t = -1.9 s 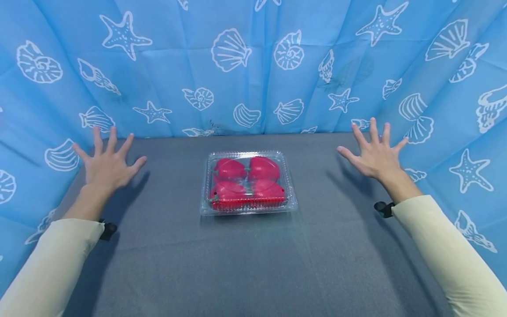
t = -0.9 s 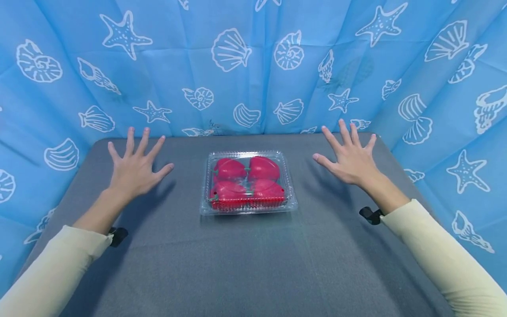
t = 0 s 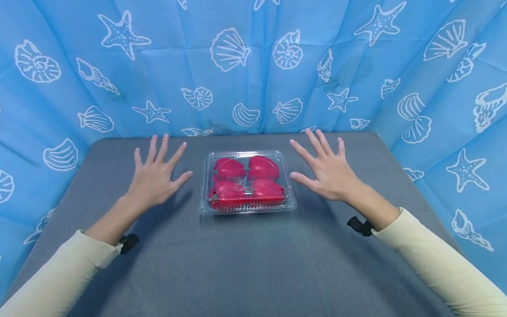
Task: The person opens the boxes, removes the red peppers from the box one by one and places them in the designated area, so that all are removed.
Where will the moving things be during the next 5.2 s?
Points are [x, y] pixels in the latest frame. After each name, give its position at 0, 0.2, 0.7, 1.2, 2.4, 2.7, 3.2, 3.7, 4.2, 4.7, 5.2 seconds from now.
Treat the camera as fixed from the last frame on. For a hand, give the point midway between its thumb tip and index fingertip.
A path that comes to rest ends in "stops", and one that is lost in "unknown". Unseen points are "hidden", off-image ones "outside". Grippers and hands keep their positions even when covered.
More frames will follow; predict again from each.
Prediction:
left hand: [193, 159] [196, 160] [205, 166] [208, 170] [208, 175] [209, 177] [209, 189] [209, 196] [212, 195] stops
right hand: [297, 158] [290, 166] [276, 189] [265, 208] [254, 219] [252, 220] [247, 219] [243, 218] [239, 216] [235, 213] [231, 214]

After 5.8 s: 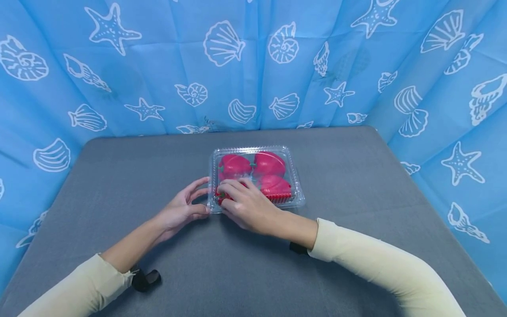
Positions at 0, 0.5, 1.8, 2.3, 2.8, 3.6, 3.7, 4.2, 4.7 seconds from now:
right hand: [226, 212] [228, 212] [229, 213] [225, 214] [231, 217] [272, 210] [275, 209] [289, 205] [295, 202]

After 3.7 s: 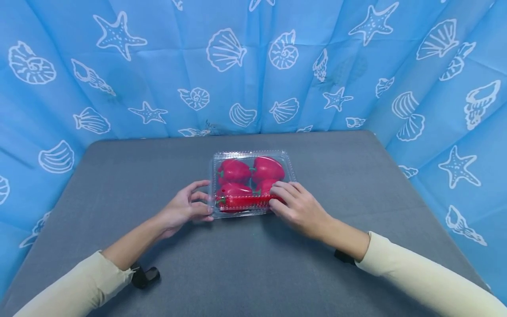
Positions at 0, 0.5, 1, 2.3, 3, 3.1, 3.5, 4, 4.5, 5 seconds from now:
right hand: [275, 210] [289, 206] [295, 203] [301, 200] [305, 195] [309, 191] [308, 184] [309, 154] [309, 134] [307, 119]

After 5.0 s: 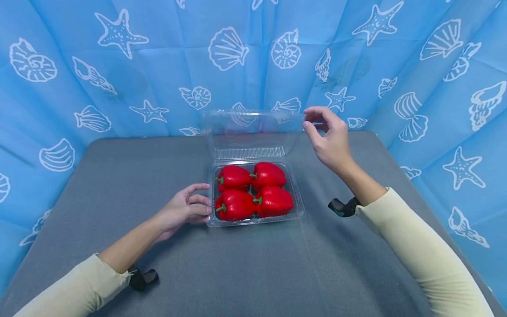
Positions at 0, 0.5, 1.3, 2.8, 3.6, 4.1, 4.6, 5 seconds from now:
right hand: [309, 119] [301, 110] [291, 132] [289, 155] [283, 181] [279, 193] [278, 198] [275, 203]

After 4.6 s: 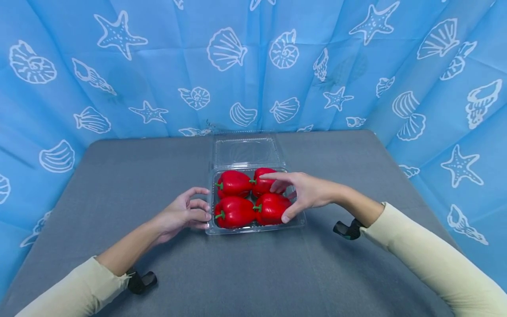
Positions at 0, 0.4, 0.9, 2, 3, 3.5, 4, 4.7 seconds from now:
red bell pepper: [273, 209] [273, 209] [272, 209] [272, 207] [273, 203] [279, 185] [294, 151] [324, 141]
right hand: [277, 197] [274, 202] [273, 206] [274, 206] [274, 195] [282, 176] [303, 145] [334, 132]

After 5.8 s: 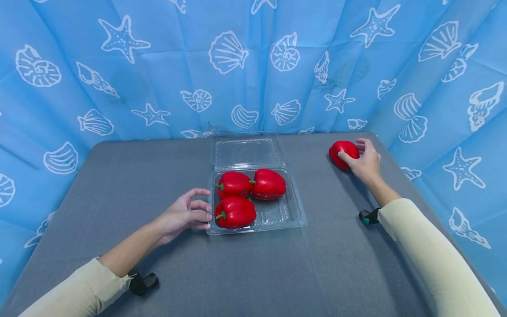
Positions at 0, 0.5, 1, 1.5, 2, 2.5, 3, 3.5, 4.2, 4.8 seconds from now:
red bell pepper: [269, 184] [269, 184] [269, 184] [269, 184] [269, 184] [265, 184] [264, 184] [265, 182] [287, 172] [311, 157]
right hand: [355, 147] [356, 143] [330, 142] [296, 161] [277, 179] [272, 179] [270, 181] [271, 180] [291, 172] [314, 157]

